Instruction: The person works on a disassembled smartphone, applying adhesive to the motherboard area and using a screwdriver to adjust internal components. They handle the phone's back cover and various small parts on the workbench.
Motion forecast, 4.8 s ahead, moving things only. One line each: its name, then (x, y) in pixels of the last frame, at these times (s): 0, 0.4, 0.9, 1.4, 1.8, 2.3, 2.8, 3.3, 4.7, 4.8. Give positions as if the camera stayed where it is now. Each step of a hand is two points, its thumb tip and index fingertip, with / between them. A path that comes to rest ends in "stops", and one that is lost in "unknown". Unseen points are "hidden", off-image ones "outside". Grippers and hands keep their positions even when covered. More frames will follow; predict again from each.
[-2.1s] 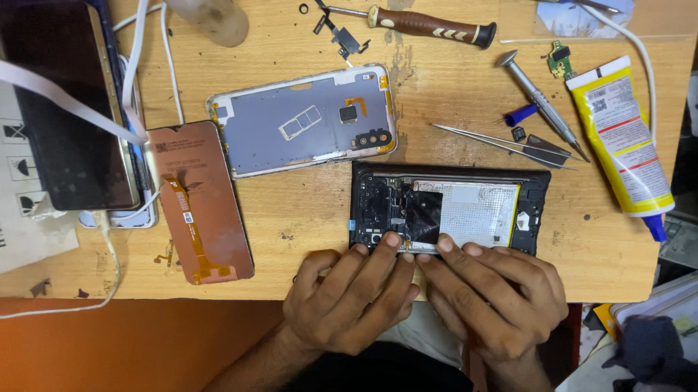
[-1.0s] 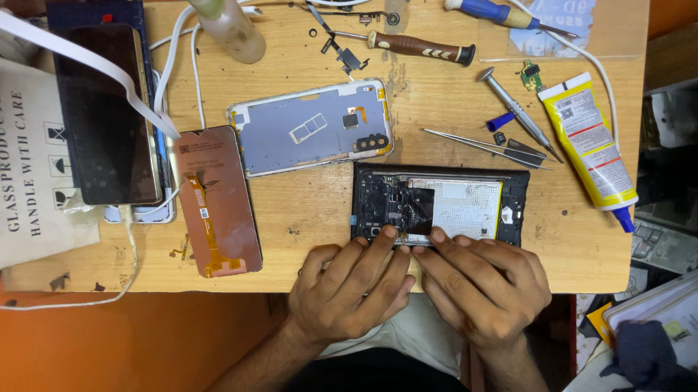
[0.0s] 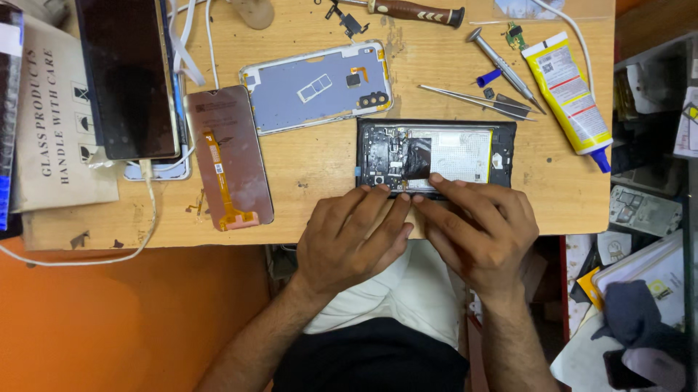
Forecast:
left hand: (408, 224)/(403, 196) (409, 223)/(404, 197) (407, 226)/(403, 198) (408, 229)/(402, 199) (406, 226)/(399, 199) (404, 221)/(397, 196) (404, 225)/(396, 198) (406, 225)/(394, 199) (343, 194)/(332, 201) (344, 194)/(332, 201)
right hand: (420, 215)/(420, 198) (420, 213)/(420, 198) (423, 217)/(421, 205) (428, 211)/(423, 201) (425, 213)/(422, 204) (427, 206)/(425, 200) (426, 210)/(424, 200) (431, 206)/(428, 201) (404, 60)/(407, 61) (419, 81)/(430, 75)

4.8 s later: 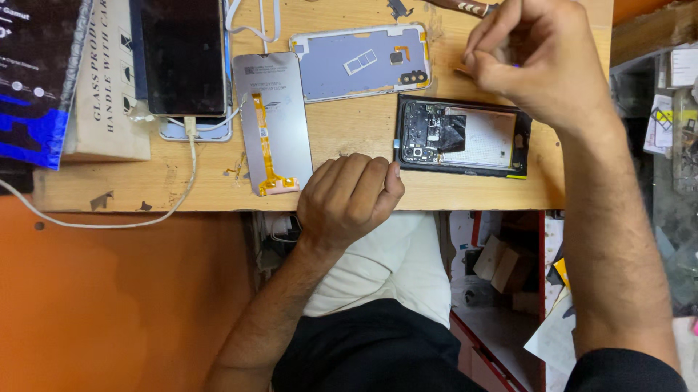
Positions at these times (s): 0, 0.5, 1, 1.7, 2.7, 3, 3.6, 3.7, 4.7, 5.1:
tiny gold flex connector part: (462, 69) (453, 90) (430, 103) (435, 108) (405, 170) (409, 168) (404, 179) (412, 181) (450, 78) (446, 80)
left hand: (391, 163)/(379, 170) (390, 162)/(381, 168) (394, 161)/(381, 168) (394, 162)/(380, 167) (403, 174)/(390, 161) (401, 180)/(398, 160) (398, 184)/(392, 172) (409, 185)/(400, 172) (439, 86)/(435, 84) (439, 77)/(429, 79)
right hand: (470, 60)/(485, 52) (464, 89)/(462, 78) (440, 110)/(438, 93) (446, 113)/(442, 101) (416, 171)/(414, 159) (416, 168)/(434, 133) (413, 184)/(413, 170) (420, 187)/(423, 172) (460, 83)/(464, 78) (457, 92)/(464, 75)

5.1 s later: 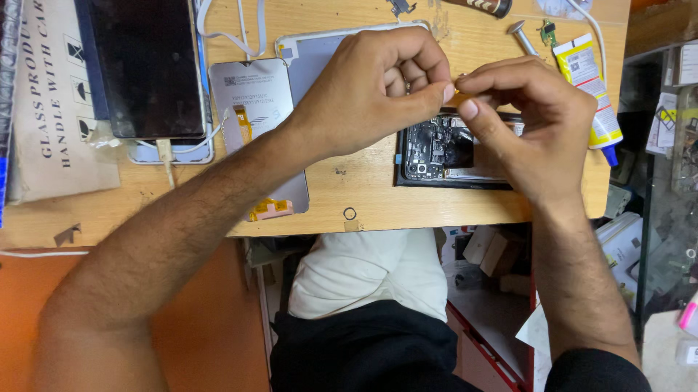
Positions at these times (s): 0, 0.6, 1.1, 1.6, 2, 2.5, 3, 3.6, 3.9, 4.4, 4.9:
tiny gold flex connector part: (456, 94) (440, 118) (431, 118) (431, 119) (447, 104) (451, 97) (446, 99) (433, 115) stops
left hand: (448, 92)/(436, 92) (428, 113)/(422, 104) (413, 115)/(405, 116) (411, 115)/(402, 120) (433, 118)/(418, 107) (437, 101)/(435, 89) (440, 103)/(419, 90) (421, 110)/(407, 95) (415, 105)/(408, 98) stops
right hand: (467, 107)/(476, 89) (453, 123)/(454, 107) (447, 129)/(451, 112) (447, 126)/(455, 109) (453, 103)/(455, 93) (460, 93)/(462, 79) (456, 105)/(462, 85) (444, 121)/(444, 104) (443, 125)/(444, 110) (450, 121)/(446, 106) (454, 120)/(449, 108)

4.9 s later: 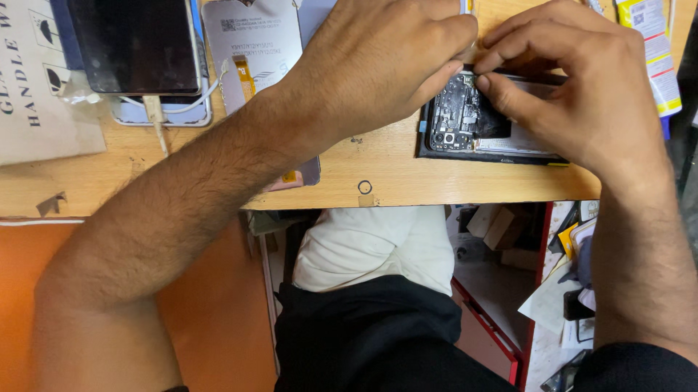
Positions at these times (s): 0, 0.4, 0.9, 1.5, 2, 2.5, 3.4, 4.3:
lavender phone back cover: (312, 13) (312, 13) (312, 13) (312, 13) (312, 13) (312, 13) (312, 13) outside
left hand: (448, 65)/(447, 48) (448, 61)/(449, 45) (452, 62)/(447, 46) (461, 59)/(445, 39) (456, 53)/(443, 33) unknown
right hand: (494, 80)/(491, 64) (498, 89)/(495, 73) (501, 109)/(489, 88) (506, 110)/(492, 88) (504, 110)/(492, 87) (512, 102)/(500, 82) (670, 95)/(668, 90) (692, 109)/(695, 99)

